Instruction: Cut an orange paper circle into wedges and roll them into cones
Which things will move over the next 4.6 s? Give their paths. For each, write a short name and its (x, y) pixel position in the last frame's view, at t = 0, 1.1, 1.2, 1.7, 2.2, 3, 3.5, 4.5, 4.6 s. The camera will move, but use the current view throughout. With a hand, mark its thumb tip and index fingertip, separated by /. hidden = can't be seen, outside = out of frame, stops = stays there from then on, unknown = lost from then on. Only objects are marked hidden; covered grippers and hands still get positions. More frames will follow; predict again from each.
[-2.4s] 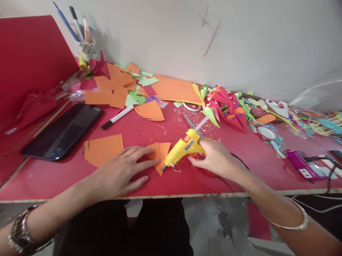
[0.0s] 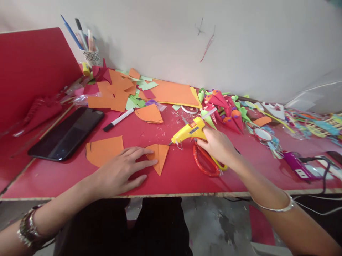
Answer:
yellow hot glue gun: (193, 129) (246, 137) stops
folded orange paper wedge: (159, 156) (157, 157) (157, 158) (156, 159) (155, 159) (152, 153) (149, 152) (157, 150) (158, 150)
left hand: (143, 174)/(158, 163) (144, 167)/(155, 164) (146, 162)/(153, 163) (150, 157)/(146, 152) (146, 149)/(149, 142) (144, 142)/(140, 143) (148, 143)/(147, 132) (161, 143)/(158, 142) (162, 143)/(159, 143)
right hand: (198, 138)/(199, 134) (244, 150)/(251, 147) (249, 155)/(253, 151) (182, 173)/(175, 168) (185, 171)/(178, 167) stops

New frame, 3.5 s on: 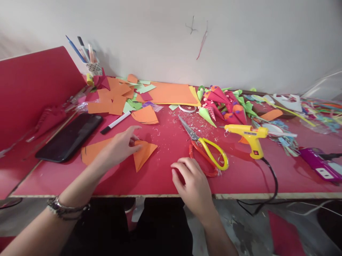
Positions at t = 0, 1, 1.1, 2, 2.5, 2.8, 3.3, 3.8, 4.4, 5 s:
folded orange paper wedge: (143, 153) (150, 150) (151, 150) (153, 152) (159, 157) (158, 148) (158, 142) (157, 142) stops
left hand: (142, 144)/(142, 133) (153, 143)/(152, 142) (154, 143)/(152, 144) (155, 145)/(156, 146) (159, 149)/(158, 153) (153, 143)/(154, 146) (148, 137)/(149, 140) (148, 140)/(149, 144) (148, 140)/(148, 143) (140, 128)/(140, 131)
right hand: (177, 171)/(171, 169) (176, 171)/(172, 168) (176, 171)/(171, 168) (178, 171)/(172, 167) (168, 157)/(166, 151) (166, 144)/(166, 145) (166, 139)/(165, 141) (166, 141)/(160, 144) (172, 142)/(161, 146) (171, 143)/(157, 145)

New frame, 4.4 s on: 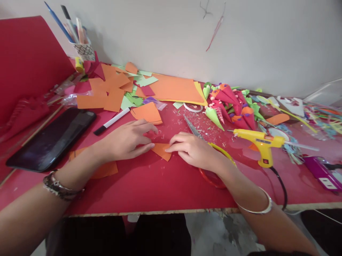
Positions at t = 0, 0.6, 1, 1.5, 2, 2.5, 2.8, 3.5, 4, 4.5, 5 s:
folded orange paper wedge: (162, 151) (160, 150) (160, 150) (161, 150) (161, 148) (168, 142) (169, 142) (172, 136) (174, 135) (171, 134) (173, 143)
left hand: (152, 146)/(150, 148) (143, 131)/(142, 135) (146, 140)/(145, 146) (147, 143)/(147, 147) (145, 135)/(143, 138) (141, 127)/(141, 133) (149, 133)/(150, 148) (158, 154)/(156, 161) (151, 150)/(147, 155) (163, 147)/(162, 161) (164, 152)/(160, 165)
right hand: (179, 148)/(166, 152) (178, 150)/(161, 151) (178, 151)/(164, 154) (176, 151)/(164, 154) (164, 158)/(161, 138) (178, 140)/(175, 142) (182, 141)/(180, 150) (183, 141)/(184, 151) (184, 139)/(185, 149) (179, 143)/(178, 143) (175, 139)/(184, 147)

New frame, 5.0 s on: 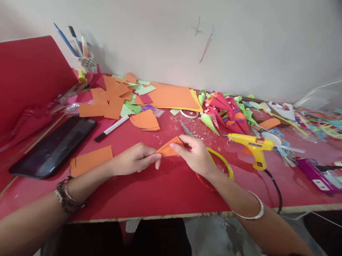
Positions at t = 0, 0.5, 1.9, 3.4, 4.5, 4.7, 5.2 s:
scissors with yellow and red handles: (202, 148) (202, 148) (202, 148) (201, 149) (195, 163) stops
folded orange paper wedge: (169, 148) (166, 147) (164, 147) (158, 137) (141, 121) (139, 121) (134, 118)
left hand: (161, 156)/(158, 170) (162, 156)/(159, 165) (162, 156)/(152, 163) (159, 150)/(157, 153) (142, 128)/(139, 136) (141, 126)/(138, 138) (136, 122)/(136, 132)
right hand: (171, 144)/(180, 152) (164, 151)/(171, 158) (167, 148)/(173, 158) (212, 167)/(211, 160) (188, 186)/(195, 172) (183, 191)/(193, 167) (185, 192)/(192, 165)

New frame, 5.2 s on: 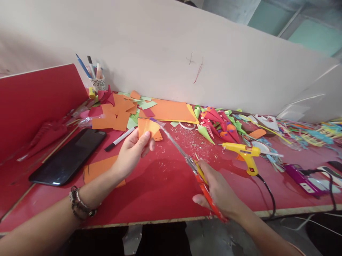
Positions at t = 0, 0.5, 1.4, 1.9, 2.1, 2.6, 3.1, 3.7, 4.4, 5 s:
scissors with yellow and red handles: (195, 169) (195, 166) (196, 165) (196, 164) (196, 165) (195, 164) (200, 164) (198, 166) stops
folded orange paper wedge: (148, 129) (152, 135) (153, 136) (157, 143) (157, 144) (159, 146) (158, 142) stops
left hand: (149, 132)/(149, 141) (155, 138)/(154, 149) (153, 136)/(145, 154) (156, 140)/(141, 163) (156, 140)/(141, 162) (157, 143)/(142, 164) (157, 141)/(146, 162) stops
right hand: (190, 194)/(194, 170) (189, 189)/(194, 169) (194, 185)/(195, 171) (196, 187)/(195, 168) (196, 184)/(198, 172) (194, 189)/(194, 169) (198, 185)/(197, 173) (192, 192)/(196, 164) (193, 192)/(194, 163) (196, 182)/(197, 173)

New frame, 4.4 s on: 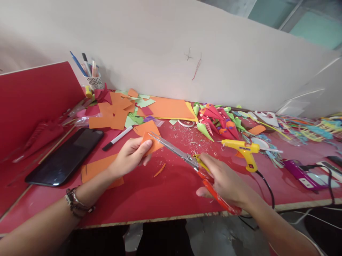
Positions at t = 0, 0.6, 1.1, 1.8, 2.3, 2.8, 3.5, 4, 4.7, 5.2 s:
scissors with yellow and red handles: (195, 164) (195, 163) (207, 159) (215, 172) stops
folded orange paper wedge: (152, 142) (154, 141) (153, 140) (149, 136) (149, 136) (151, 143) (159, 155) (133, 131) (101, 141) (76, 148)
stack of orange paper wedges: (145, 128) (145, 128) (145, 128) (145, 128) (145, 128) (145, 128) (147, 130) (164, 124) (159, 130) (159, 150)
thin orange paper strip: (160, 171) (160, 171) (160, 171) (157, 174) (158, 133) (121, 107) hidden hidden hidden hidden
left hand: (153, 141)/(144, 161) (152, 140)/(145, 159) (152, 138)/(145, 154) (147, 134)/(142, 147) (150, 137)/(144, 149) (153, 144)/(145, 156) (156, 150)/(158, 152) (127, 129)/(124, 137) (113, 152)/(109, 131) (147, 153)/(153, 152)
right hand: (192, 190)/(192, 160) (195, 180)/(195, 170) (203, 164)/(212, 168) (164, 171)/(156, 171) (164, 133)/(161, 135) (132, 110)/(126, 105) (151, 125)/(151, 125) (174, 124)/(173, 121) (170, 130)/(167, 127) (171, 145)/(167, 143)

